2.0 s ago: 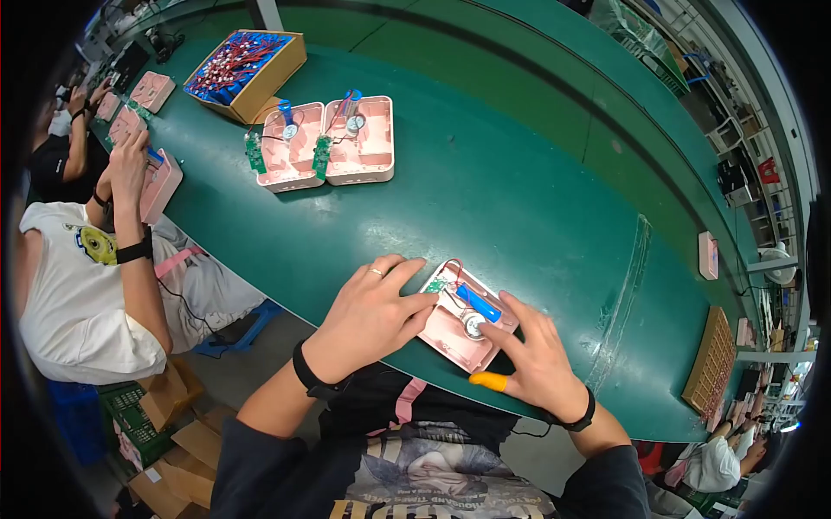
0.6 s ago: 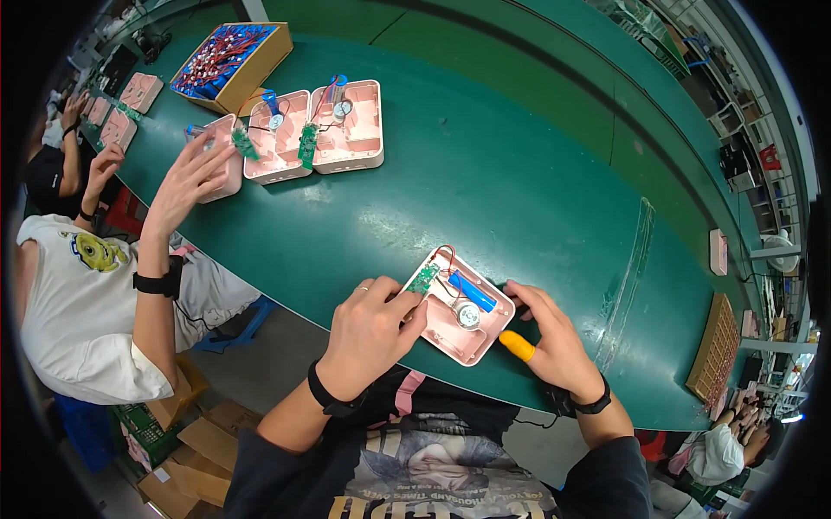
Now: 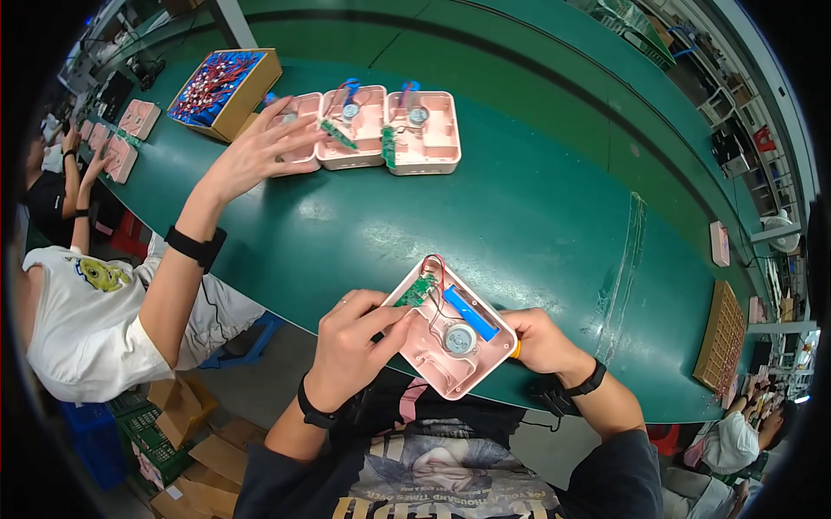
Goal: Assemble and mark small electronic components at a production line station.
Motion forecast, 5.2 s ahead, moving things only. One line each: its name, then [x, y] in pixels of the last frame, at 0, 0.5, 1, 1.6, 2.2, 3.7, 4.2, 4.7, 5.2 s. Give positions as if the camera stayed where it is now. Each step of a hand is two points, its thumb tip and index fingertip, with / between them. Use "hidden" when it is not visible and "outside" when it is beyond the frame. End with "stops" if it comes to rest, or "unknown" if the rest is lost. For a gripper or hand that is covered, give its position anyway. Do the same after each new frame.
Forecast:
pink plastic case with electronics: [449, 328] [426, 318] [421, 280] [600, 123] [607, 137] [601, 146] stops
pink plastic case with electronics: [423, 132] [423, 132] [423, 132] [413, 128] [411, 280] [413, 293] [411, 284] [420, 296] [415, 318]
green circuit board: [388, 145] [388, 145] [388, 145] [381, 139] [378, 242] [405, 259] [415, 248] [446, 237] [394, 283]
blue cylindrical battery: [409, 92] [409, 92] [409, 92] [399, 89] [456, 261] hidden [463, 220] [441, 208] [413, 194]
left hand: [399, 320]/[400, 309] [394, 319]/[394, 310] [398, 281]/[377, 269] [411, 198]/[401, 164] [370, 294]/[364, 270] [384, 263]/[383, 264] [389, 310]/[368, 261] [391, 308]/[384, 260] [392, 305]/[386, 270]
right hand: [484, 350]/[465, 334] [483, 352]/[469, 344] [499, 301]/[481, 267] [620, 144]/[604, 141] [624, 157]/[615, 152] [434, 276]/[427, 258] [448, 267]/[444, 253] [472, 256]/[472, 244] [439, 289]/[430, 275]

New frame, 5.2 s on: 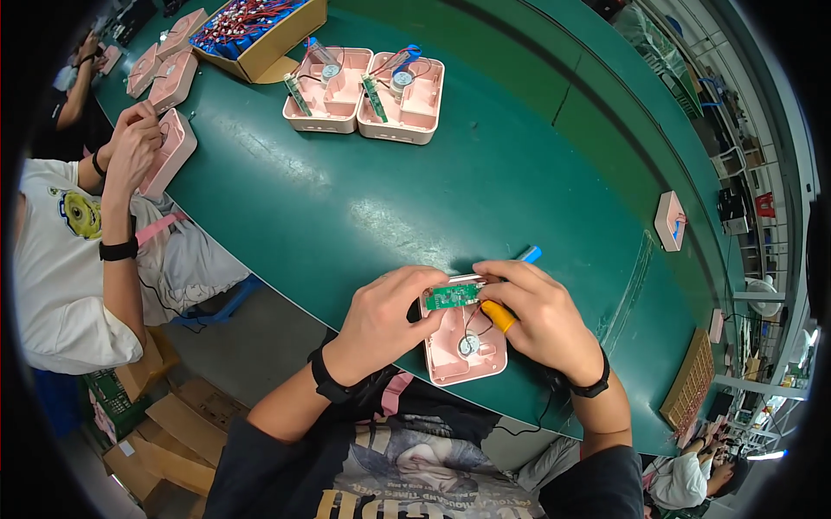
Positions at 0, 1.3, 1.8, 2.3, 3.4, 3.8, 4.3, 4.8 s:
pink plastic case with electronics: [464, 333] [463, 329] [462, 322] [462, 307] [460, 306] [470, 304] stops
green circuit board: [452, 296] [445, 281] [434, 286] [429, 277] [430, 269] [435, 269] [437, 276] [442, 278]
blue cylindrical battery: [527, 257] [527, 257] [527, 257] [527, 257] [527, 257] [527, 257] [543, 270] [485, 283]
left hand: [438, 310]/[442, 277] [428, 306]/[436, 291] [428, 306]/[433, 291] [420, 303]/[423, 291] [414, 295]/[417, 282] [421, 295]/[425, 282] [428, 300]/[430, 288] [435, 301]/[436, 288]
right hand: [489, 306]/[485, 292] [478, 297]/[468, 285] [496, 288]/[488, 273] [471, 315]/[469, 288] [477, 332]/[467, 319] [535, 291]/[528, 275] [510, 278]/[506, 255] [494, 305]/[490, 285]

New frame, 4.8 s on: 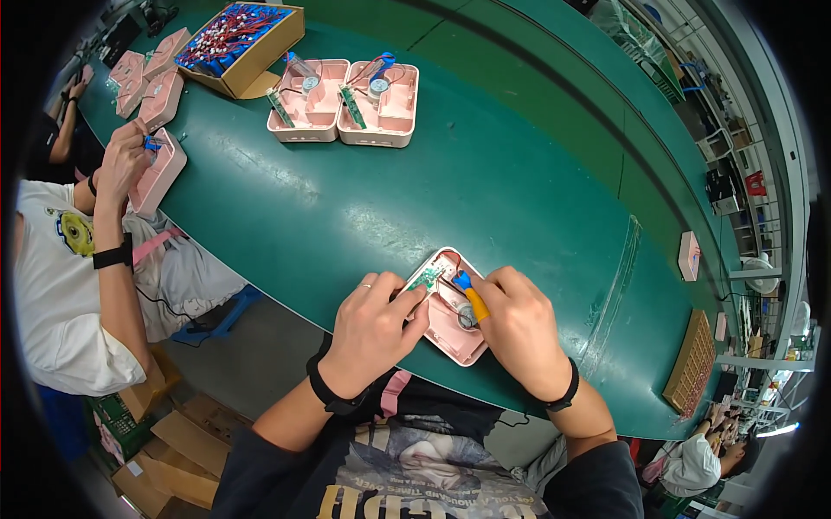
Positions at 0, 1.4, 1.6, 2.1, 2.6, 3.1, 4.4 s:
pink plastic case with electronics: [451, 306] [527, 200] [564, 130] [575, 126] [639, 173] stops
pink plastic case with electronics: [378, 104] [400, 132] [412, 197] [414, 237] [415, 237] [415, 237] [425, 228]
green circuit board: [425, 280] [523, 163] hidden hidden hidden hidden hidden
green circuit board: [352, 106] [368, 131] [381, 182] [386, 217] [389, 220] [389, 220] [401, 215]
blue cylindrical battery: [464, 282] [548, 199] [580, 129] [590, 129] [647, 184] stops
blue cylindrical battery: [382, 65] [413, 86] [452, 176] [457, 232] [457, 237] [457, 237] [464, 223]
left hand: [419, 304]/[419, 291] [414, 213]/[401, 175] [405, 256]/[400, 224] [392, 288]/[390, 258] [407, 388]/[407, 374] [503, 368]/[496, 357] [397, 247]/[391, 224]
right hand: [479, 304]/[473, 284] [565, 252]/[558, 233] [589, 175]/[584, 155] [592, 165]/[587, 143] [467, 428]/[456, 412] [393, 432]/[389, 386] [513, 290]/[513, 267]

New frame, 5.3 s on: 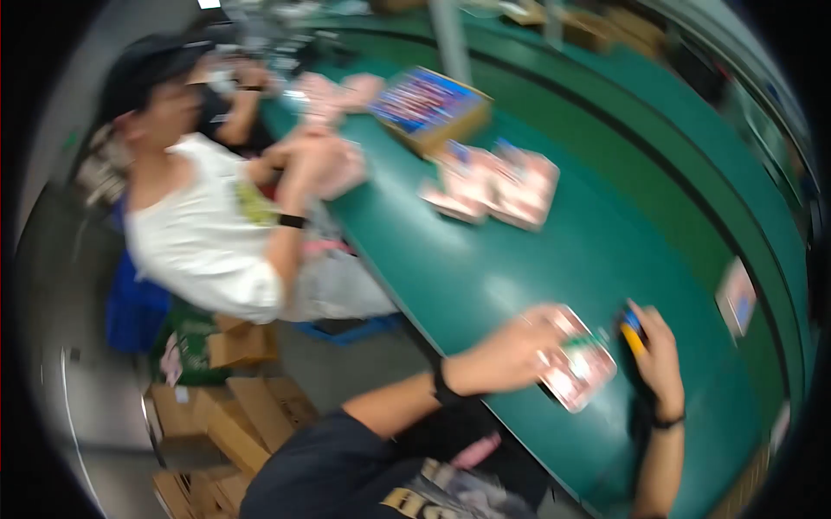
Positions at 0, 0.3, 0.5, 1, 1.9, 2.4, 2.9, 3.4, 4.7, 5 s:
pink plastic case with electronics: [571, 359] [553, 360] [550, 361] [556, 360] [559, 349] [559, 349] [559, 349] [559, 349] [553, 390] [556, 388]
green circuit board: [578, 343] [577, 337] [578, 338] [570, 333] [564, 331] [567, 325] [567, 318] [571, 323] [549, 352] [549, 351]
blue cylindrical battery: [631, 320] [621, 324] [613, 326] [591, 333] stops
left hand: [553, 371]/[547, 358] [542, 351]/[545, 344] [543, 345]/[547, 336] [540, 348]/[545, 338] [590, 351]/[575, 344] [585, 385]/[596, 273] [551, 369]/[546, 287] [536, 356]/[536, 313] [537, 368]/[538, 361] [537, 368]/[540, 359]
right hand: [623, 331]/[623, 304] [604, 348]/[601, 321] [596, 362]/[592, 340] [586, 356]/[585, 340] [577, 340]/[577, 332] [586, 334]/[586, 324] [586, 338]/[587, 329] [586, 339]/[589, 329] [568, 367]/[567, 356] [569, 365]/[567, 354]

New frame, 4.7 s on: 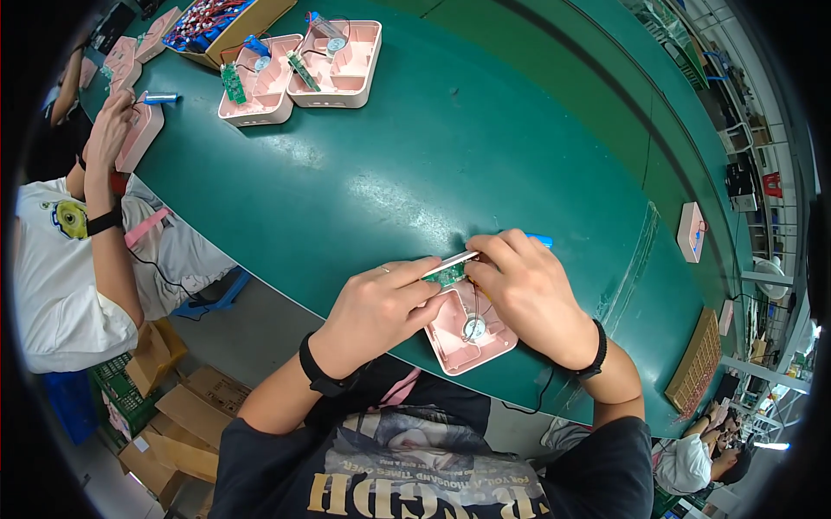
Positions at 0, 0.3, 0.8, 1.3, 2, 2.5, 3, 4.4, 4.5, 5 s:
pink plastic case with electronics: [469, 318] [471, 314] [465, 300] [460, 293] [465, 295] [451, 292] [448, 289] [445, 289] [442, 291] [393, 288]
green circuit board: [447, 274] [447, 272] [439, 270] [436, 266] [432, 265] [426, 258] [423, 253] [415, 256] [412, 256] [358, 260]
left hand: [435, 298]/[433, 287] [435, 296]/[436, 284] [430, 296]/[429, 286] [430, 292]/[429, 283] [425, 290]/[425, 282] [416, 282]/[413, 275] [409, 277]/[406, 271] [404, 280]/[401, 271] [399, 281]/[397, 272] [352, 283]/[348, 278]
right hand: [482, 286]/[477, 271] [482, 283]/[475, 267] [486, 313]/[488, 280] [468, 317]/[467, 288] [509, 297]/[504, 272] [493, 327]/[480, 300] [481, 316]/[469, 316] [487, 310]/[475, 299] [490, 307]/[478, 296] [407, 303]/[396, 279]

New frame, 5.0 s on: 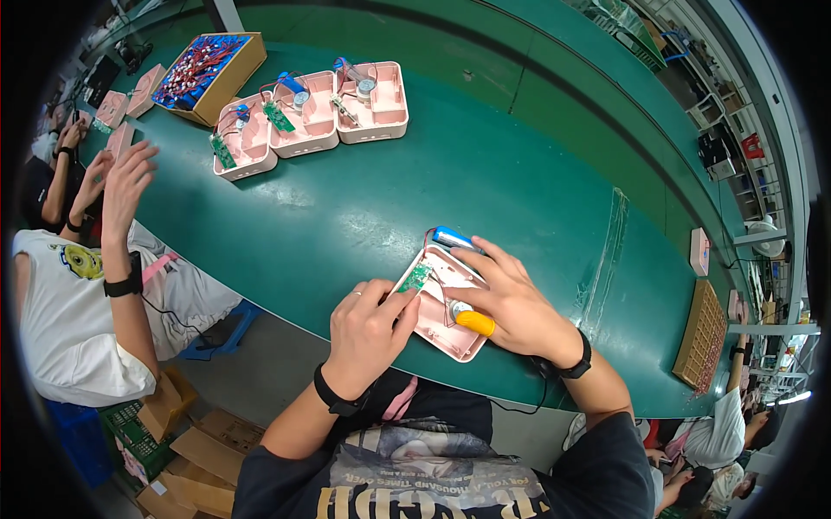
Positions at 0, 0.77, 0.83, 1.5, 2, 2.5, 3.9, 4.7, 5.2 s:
pink plastic case with electronics: [445, 302] [434, 299] [432, 300] [419, 291] [418, 290] [419, 297] [617, 144] [636, 155] [636, 155]
pink plastic case with electronics: [370, 101] [370, 101] [370, 101] [370, 101] [370, 101] [370, 101] [415, 225] [397, 285] [392, 286]
green circuit board: [415, 279] [403, 279] [404, 280] [404, 276] [399, 274] [399, 279] hidden hidden hidden
green circuit board: [344, 110] [344, 110] [344, 110] [344, 110] [344, 110] [344, 110] [375, 225] [379, 242] [383, 251]
blue cylindrical battery: [456, 240] [462, 269] [459, 283] [435, 271] [431, 268] [427, 270] [627, 151] [646, 162] [646, 162]
blue cylindrical battery: [349, 69] [349, 69] [349, 69] [349, 69] [349, 69] [349, 69] [416, 171] [450, 236] hidden
left hand: [413, 301]/[408, 297] [404, 302]/[397, 298] [405, 301]/[398, 298] [405, 297]/[396, 296] [403, 298]/[395, 295] [399, 301]/[393, 296] [395, 291]/[392, 266] [370, 256]/[362, 242] [373, 250]/[371, 245]
right hand: [467, 311]/[454, 291] [464, 284]/[461, 263] [462, 294]/[459, 272] [465, 288]/[454, 276] [459, 287]/[448, 275] [457, 291]/[444, 276] [606, 161]/[624, 165] [442, 260]/[436, 228] [428, 263]/[414, 239]

